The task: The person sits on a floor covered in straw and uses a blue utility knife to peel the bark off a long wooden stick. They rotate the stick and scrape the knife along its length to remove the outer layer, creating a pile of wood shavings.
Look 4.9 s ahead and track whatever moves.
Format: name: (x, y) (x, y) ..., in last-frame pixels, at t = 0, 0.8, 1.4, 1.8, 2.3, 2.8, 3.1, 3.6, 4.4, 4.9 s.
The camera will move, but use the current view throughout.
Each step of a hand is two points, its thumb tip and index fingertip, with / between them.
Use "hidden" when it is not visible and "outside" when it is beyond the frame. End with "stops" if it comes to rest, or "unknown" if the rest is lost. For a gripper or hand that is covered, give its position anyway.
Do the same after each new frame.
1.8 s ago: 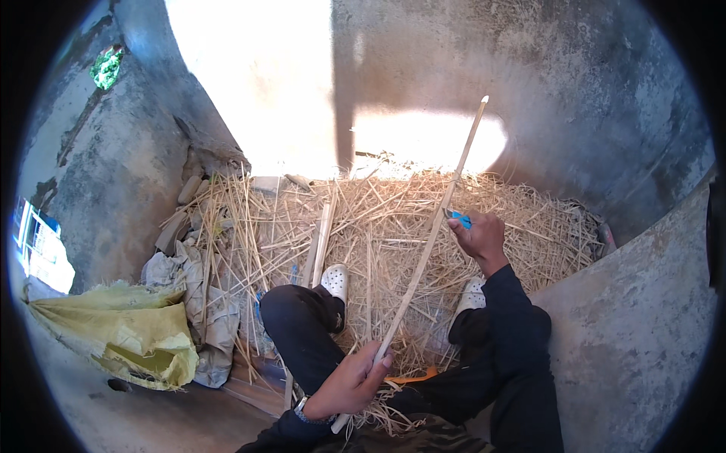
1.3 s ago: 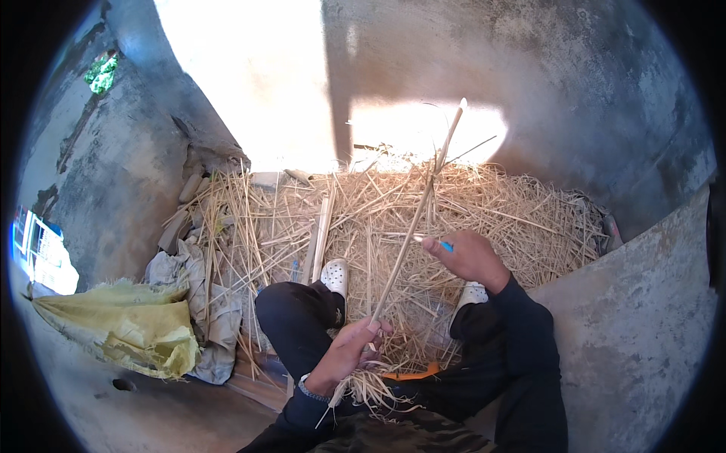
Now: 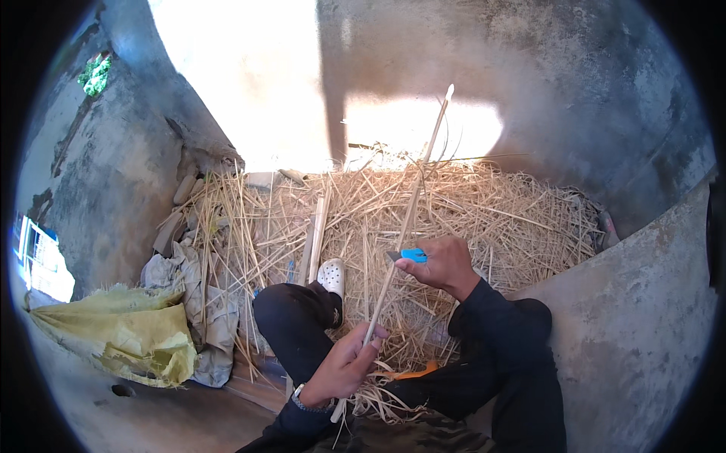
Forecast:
long wooden stick: (400, 247) (420, 261) (397, 240) (402, 240) (430, 252) (419, 229) (419, 240) (407, 248) (420, 225) (411, 227)
blue utility knife: (413, 256) (465, 201) (411, 272) (412, 278) (481, 195) (413, 286) (415, 280) (432, 236) (415, 292) (408, 290)
left hand: (376, 341)/(384, 337) (382, 363)/(389, 357) (378, 337)/(381, 329) (376, 343)/(379, 335) (392, 357)/(398, 349) (379, 326)/(396, 326) (387, 333)/(396, 331) (381, 348)/(389, 339) (374, 331)/(392, 332) (387, 327)/(400, 324)
right hand: (395, 266)/(425, 261) (448, 198)/(467, 215) (394, 287)/(426, 276) (398, 284)/(429, 275) (464, 187)/(480, 209) (397, 301)/(432, 287) (400, 289)/(435, 277) (413, 246)/(442, 248) (400, 306)/(438, 295) (390, 306)/(432, 292)

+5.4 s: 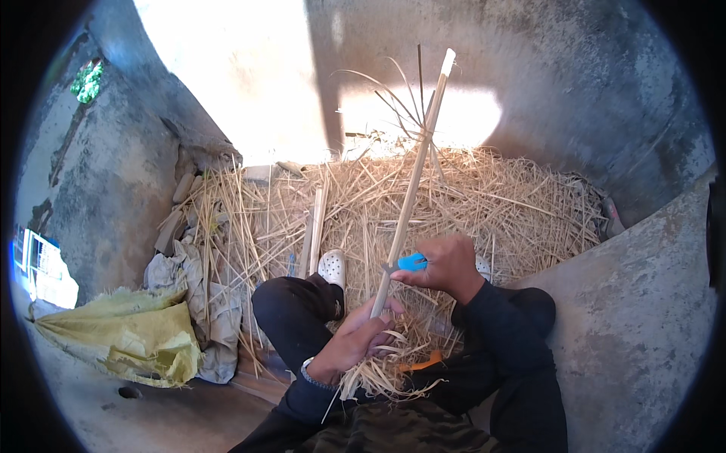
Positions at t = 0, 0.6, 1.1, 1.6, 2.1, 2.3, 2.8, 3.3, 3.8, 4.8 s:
long wooden stick: (405, 220) (416, 244) (406, 235) (399, 229) (396, 233) (396, 235) (397, 242) (422, 260) (408, 231) (405, 246)
blue utility knife: (411, 263) (445, 203) (403, 285) (404, 280) (409, 269) (405, 276) (422, 233) (463, 194) (399, 291) (426, 239)
left hand: (388, 318)/(401, 311) (393, 348)/(404, 340) (390, 331)/(397, 321) (382, 325)/(387, 313) (377, 339)/(383, 328) (376, 339)/(382, 328) (376, 345)/(383, 335) (383, 370)/(391, 358) (377, 336)/(389, 328) (382, 350)/(388, 344)
right hand: (391, 279)/(433, 264) (427, 202)/(459, 223) (388, 296)/(426, 286) (385, 299)/(425, 286) (392, 280)/(424, 275) (390, 286)/(419, 280) (404, 243)/(434, 246) (446, 187)/(466, 209) (387, 301)/(423, 290) (406, 246)/(436, 248)

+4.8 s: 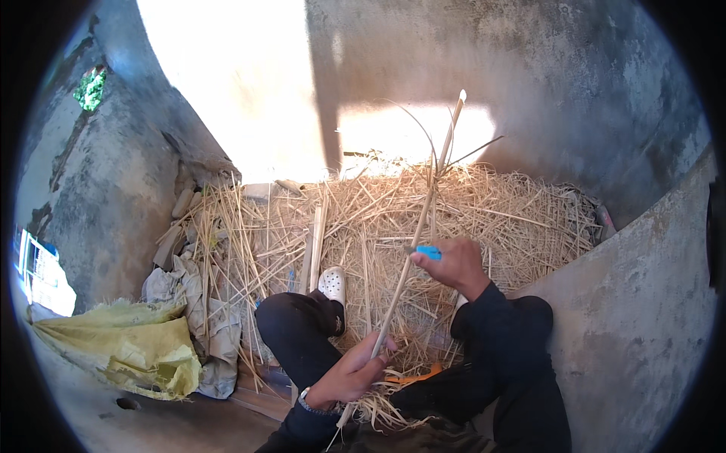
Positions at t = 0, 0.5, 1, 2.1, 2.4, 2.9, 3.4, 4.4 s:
long wooden stick: (408, 259) (426, 260) (431, 244) (409, 261) (413, 265) (406, 277) (409, 248) (404, 281)
blue utility knife: (428, 253) (457, 214) (432, 262) (443, 251) (440, 236) (448, 228) (443, 244) (450, 240)
left hand: (388, 359)/(394, 353) (397, 369)/(404, 363) (392, 354)/(400, 346) (396, 322)/(399, 315) (394, 332)/(401, 327) (388, 332)/(400, 331) (386, 324)/(399, 322) (385, 337)/(398, 336)
right hand: (409, 260)/(438, 261) (441, 211)/(465, 229) (415, 264)/(427, 268) (429, 259)/(462, 262) (427, 239)/(454, 248) (432, 228)/(453, 251) (427, 251)/(458, 257) (432, 233)/(457, 255)

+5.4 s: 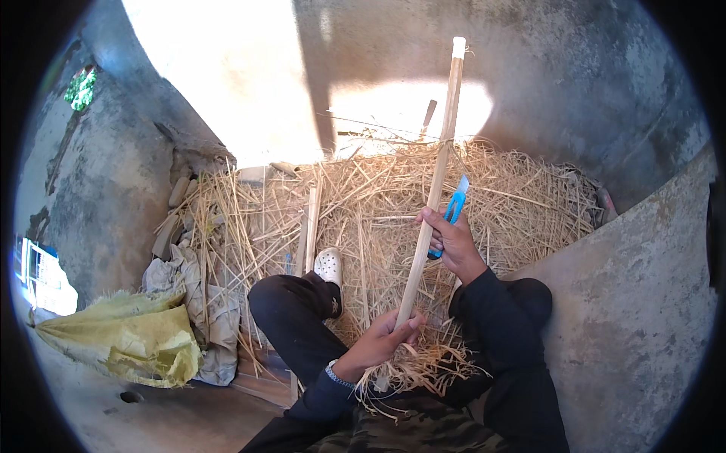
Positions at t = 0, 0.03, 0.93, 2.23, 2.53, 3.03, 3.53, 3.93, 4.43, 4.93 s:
long wooden stick: (430, 217) (430, 215) (401, 221) (396, 201) (407, 208) (397, 216) (416, 241) (410, 247) (403, 226) (429, 247)
blue utility knife: (454, 210) (454, 210) (419, 249) (412, 272) (418, 266) (416, 250) (443, 206) (435, 222) (424, 247) (466, 194)
left hand: (416, 318)/(422, 321) (416, 319)/(422, 324) (378, 308)/(382, 337) (376, 316)/(382, 343) (381, 323)/(385, 347) (381, 333)/(380, 356) (395, 355)/(388, 383) (381, 342)/(379, 369) (368, 322)/(362, 349) (381, 358)/(370, 385)
right hand: (425, 211)/(421, 220) (425, 211)/(422, 222) (397, 266)/(432, 255) (396, 288)/(433, 269) (397, 284)/(437, 267) (396, 269)/(436, 251) (425, 211)/(447, 211) (436, 187)/(456, 220) (401, 267)/(435, 259) (449, 187)/(466, 204)

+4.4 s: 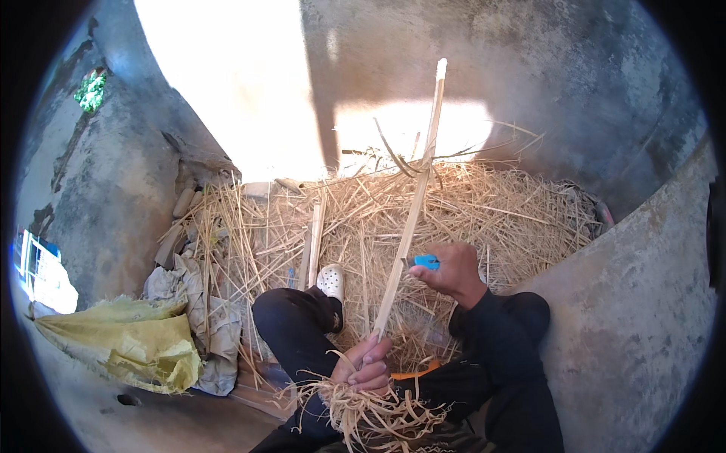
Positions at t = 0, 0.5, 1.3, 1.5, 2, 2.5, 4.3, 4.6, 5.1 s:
long wooden stick: (406, 241) (430, 261) (421, 236) (413, 237) (409, 235) (421, 247) (411, 231) (408, 243) (407, 252)
blue utility knife: (425, 262) (466, 211) (436, 268) (415, 314) (423, 275) (451, 230) (421, 278) (429, 256) (436, 234)
left hand: (371, 332)/(365, 358) (383, 368)/(372, 394) (379, 346)/(372, 376) (377, 339)/(372, 368) (375, 344)/(372, 373) (385, 365)/(380, 392) (376, 343)/(371, 370) (376, 347)/(371, 373) (382, 358)/(375, 383)
right hand: (403, 280)/(436, 273) (450, 205)/(466, 221) (418, 283)/(446, 276) (405, 329)/(439, 296) (403, 294)/(436, 282) (432, 231)/(453, 235) (401, 294)/(432, 279) (405, 272)/(440, 268) (421, 235)/(445, 239)

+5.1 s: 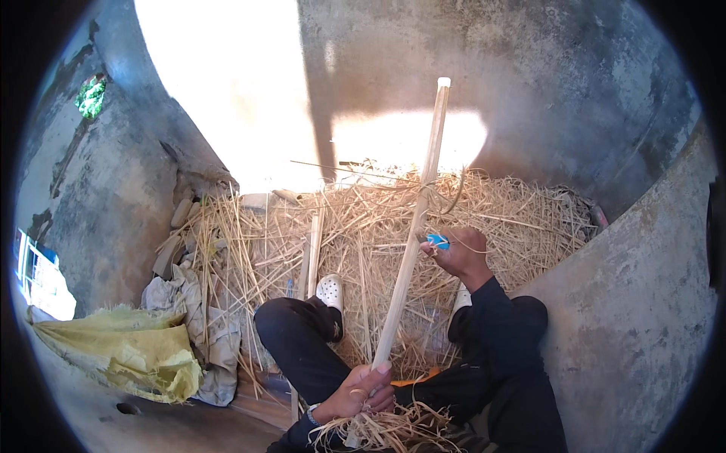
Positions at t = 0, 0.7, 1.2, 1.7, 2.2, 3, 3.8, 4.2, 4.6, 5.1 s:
long wooden stick: (410, 258) (405, 242) (407, 249) (402, 257) (412, 281) (399, 262) (415, 276) (406, 273) (391, 259) (399, 267)
blue utility knife: (437, 241) (422, 284) (419, 280) (421, 272) (446, 229) (411, 284) (452, 231) (433, 254) (405, 278) (421, 250)
left hand: (386, 363)/(380, 387) (383, 347)/(379, 373) (384, 352)/(379, 377) (384, 356)/(379, 378) (385, 383)/(380, 403) (380, 354)/(375, 378) (393, 373)/(386, 393) (383, 356)/(395, 365) (388, 358)/(378, 327) (387, 370)/(381, 337)
right hand: (422, 242)/(446, 246) (406, 293)/(435, 285) (401, 293)/(435, 284) (401, 284)/(435, 274) (430, 240)/(445, 242) (394, 295)/(422, 289) (426, 231)/(449, 234) (428, 233)/(439, 267) (392, 283)/(419, 281) (404, 260)/(429, 265)

